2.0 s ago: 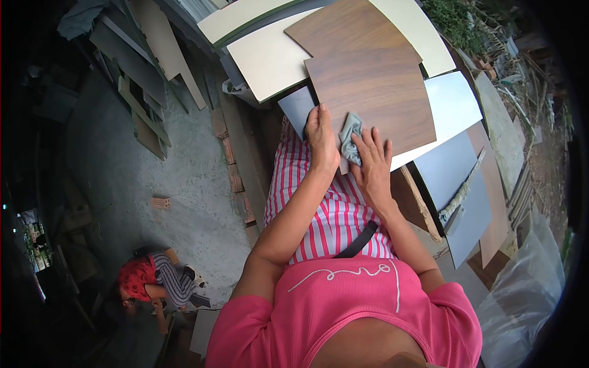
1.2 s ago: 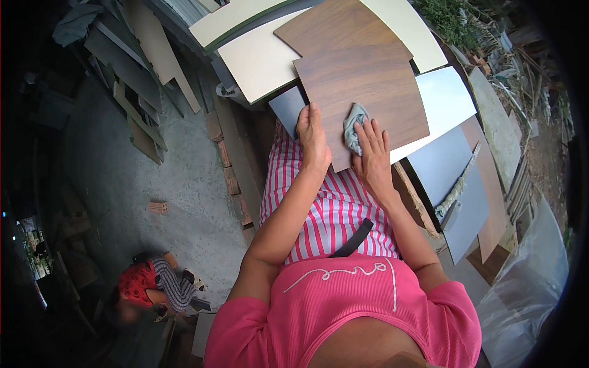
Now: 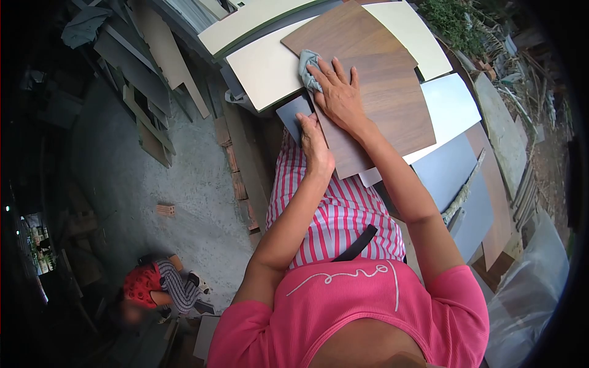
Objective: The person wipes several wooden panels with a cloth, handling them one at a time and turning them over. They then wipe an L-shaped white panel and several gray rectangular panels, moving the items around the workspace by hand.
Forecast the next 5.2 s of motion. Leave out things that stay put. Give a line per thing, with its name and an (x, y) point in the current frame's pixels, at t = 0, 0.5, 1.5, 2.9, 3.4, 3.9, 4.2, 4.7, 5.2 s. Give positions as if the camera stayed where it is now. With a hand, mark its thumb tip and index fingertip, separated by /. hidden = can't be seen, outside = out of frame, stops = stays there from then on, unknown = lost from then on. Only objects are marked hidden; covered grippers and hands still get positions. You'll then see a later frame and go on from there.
small gray-blue cloth: (309, 69) (337, 141) (337, 52) (395, 94) (388, 89) (408, 83) (431, 132) (405, 63) (345, 50)
left hand: (296, 114)/(322, 105) (294, 114)/(324, 106) (320, 112)/(327, 111) stops
right hand: (318, 91)/(312, 67) (349, 168)/(340, 142) (339, 66)/(343, 44) (390, 113)/(399, 94) (384, 108)/(393, 89) (401, 99)/(411, 84) (423, 140)/(437, 130) (399, 70)/(412, 61) (341, 59)/(354, 40)

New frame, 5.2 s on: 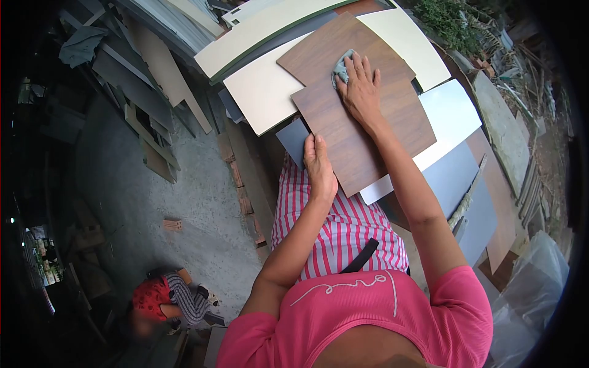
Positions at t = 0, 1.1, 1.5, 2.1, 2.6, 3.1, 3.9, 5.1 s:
small gray-blue cloth: (341, 68) (333, 167) (382, 147) (332, 147) (403, 100) (348, 112) (396, 61) (421, 97)
left hand: (316, 135)/(325, 131) (291, 138)/(320, 128) (294, 135)/(322, 126) stops
right hand: (338, 77)/(350, 57) (347, 195)/(332, 172) (384, 180)/(377, 155) (333, 181)/(330, 155) (392, 121)/(397, 102) (347, 139)/(351, 114) (392, 76)/(394, 61) (418, 97)/(424, 92)

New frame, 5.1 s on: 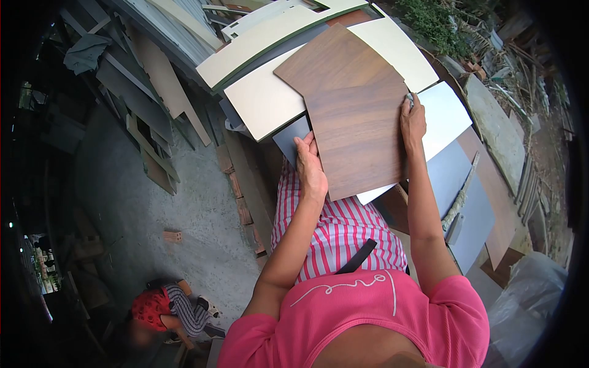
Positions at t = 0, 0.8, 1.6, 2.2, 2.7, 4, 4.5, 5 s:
brown wood-grain panel: (359, 138) (380, 133) (364, 152) (348, 138) (347, 139) (345, 127) stops
small gray-blue cloth: (410, 99) (451, 103) (440, 128) (416, 123) (411, 136) (416, 107) (299, 127) (389, 85)
left hand: (293, 139)/(315, 130) (321, 163)/(313, 146) (317, 165)/(292, 139) (294, 164)/(316, 155) (311, 162)/(325, 154) (309, 164)/(318, 154) stops
right hand: (407, 100)/(413, 95) (484, 105)/(467, 86) (463, 120)/(444, 128) (440, 116)/(426, 122) (428, 129)/(415, 123) (414, 120)/(413, 110) (314, 143)/(302, 128) (384, 103)/(389, 87)

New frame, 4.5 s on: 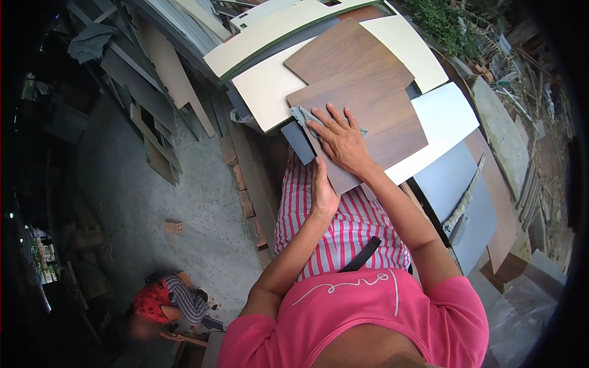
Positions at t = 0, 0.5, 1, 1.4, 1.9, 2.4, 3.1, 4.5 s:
small gray-blue cloth: (308, 120) (400, 82) (294, 105) (355, 63) (404, 77) (371, 105) (305, 116) (428, 115)
left hand: (315, 157)/(324, 145) (317, 158)/(326, 148) (315, 158)/(325, 146) (316, 158)/(325, 149) (318, 158)/(325, 149) (318, 157)/(325, 147) (309, 158)/(321, 143) (339, 167)/(344, 160)
right hand: (323, 137)/(311, 121) (394, 100)/(400, 84) (303, 127)/(294, 109) (358, 83)/(356, 64) (395, 88)/(405, 76) (362, 129)/(370, 107) (311, 145)/(306, 122) (430, 126)/(432, 115)

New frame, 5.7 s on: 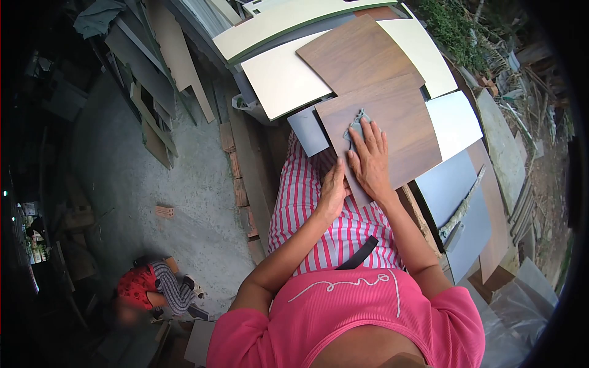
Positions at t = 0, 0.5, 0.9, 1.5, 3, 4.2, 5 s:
brown wood-grain panel: (382, 136) (380, 137) (379, 138) (379, 139) (378, 144) (429, 183) (423, 189)
small gray-blue cloth: (355, 127) (418, 111) (384, 118) (360, 89) (433, 135) (454, 152) (457, 145)
left hand: (340, 160)/(350, 157) (347, 160)/(355, 166) (348, 161)/(356, 166) (342, 160)/(351, 158) (338, 166)/(342, 168) (383, 209)/(375, 176) (364, 182)/(388, 182)
right hand: (351, 151)/(354, 128) (408, 125)/(415, 107) (376, 140)/(382, 119) (361, 113)/(359, 91) (440, 123)/(432, 128) (477, 158)/(463, 159) (472, 240)/(462, 234)

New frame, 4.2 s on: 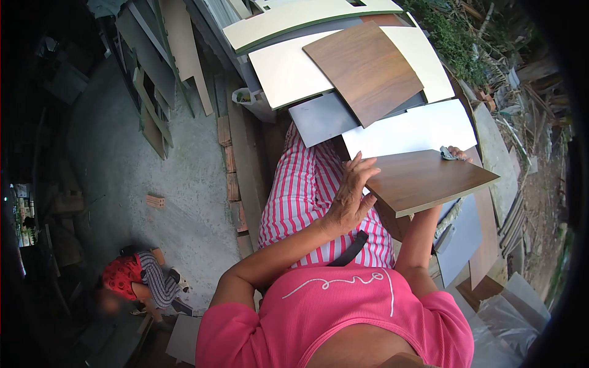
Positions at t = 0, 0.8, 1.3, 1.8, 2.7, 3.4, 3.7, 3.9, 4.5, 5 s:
brown wood-grain panel: (423, 179) (417, 186) (411, 175) (400, 162) (396, 163) (394, 163) (392, 163) (394, 165) stops
small gray-blue cloth: (448, 154) (451, 148) (492, 209) (367, 177) (371, 145) (415, 123) (434, 172) (422, 187) (350, 154) (371, 207)
left hand: (379, 199)/(373, 166) (360, 174)/(384, 176) (360, 174)/(381, 176) (350, 167)/(371, 168) (345, 165)/(371, 166) (356, 164)/(371, 166) (355, 164)/(371, 167) (356, 164)/(371, 167) (341, 164)/(367, 161) (352, 163)/(375, 164)
right hand: (471, 161)/(457, 160) (464, 241)/(454, 235) (508, 218)/(502, 206) (371, 187)/(370, 174) (376, 153)/(373, 134) (417, 128)/(423, 115) (434, 176)/(441, 163) (424, 193)/(432, 178) (356, 165)/(351, 144) (377, 223)/(371, 205)

